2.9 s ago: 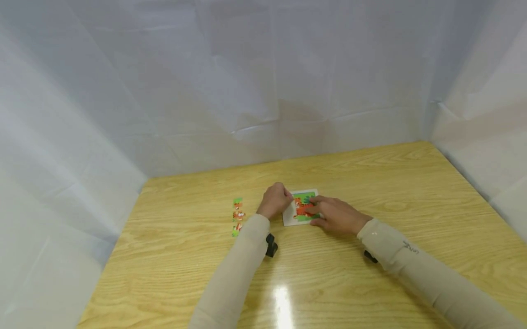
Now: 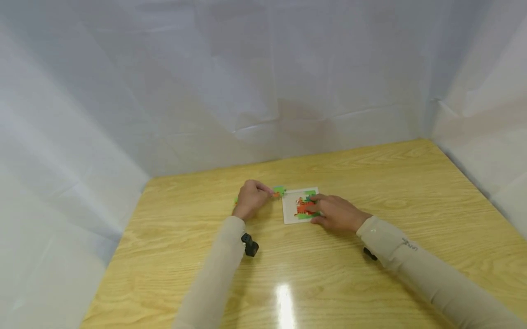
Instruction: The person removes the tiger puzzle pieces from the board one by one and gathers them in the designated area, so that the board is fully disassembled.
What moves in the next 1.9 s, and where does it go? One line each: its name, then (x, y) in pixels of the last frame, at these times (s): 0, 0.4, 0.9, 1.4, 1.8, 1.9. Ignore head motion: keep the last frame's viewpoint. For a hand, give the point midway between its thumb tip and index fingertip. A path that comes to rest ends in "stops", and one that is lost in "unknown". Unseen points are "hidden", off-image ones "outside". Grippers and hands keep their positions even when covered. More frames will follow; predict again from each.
green puzzle piece with orange tip: (278, 191) (262, 193) (256, 198) (257, 198) (260, 199) hidden
left hand: (264, 193) (249, 193) (243, 196) (243, 197) (251, 196) (257, 196)

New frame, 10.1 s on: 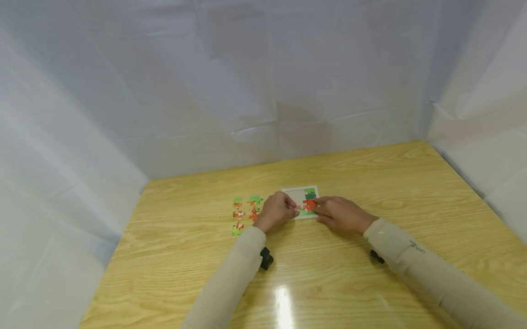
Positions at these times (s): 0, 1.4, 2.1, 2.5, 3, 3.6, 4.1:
tiger legs and grass puzzle piece: (302, 211) (281, 205) (257, 223) (255, 227) stops
left hand: (290, 209) (269, 204) (243, 220) (241, 225) (242, 225) (246, 221) (270, 208)

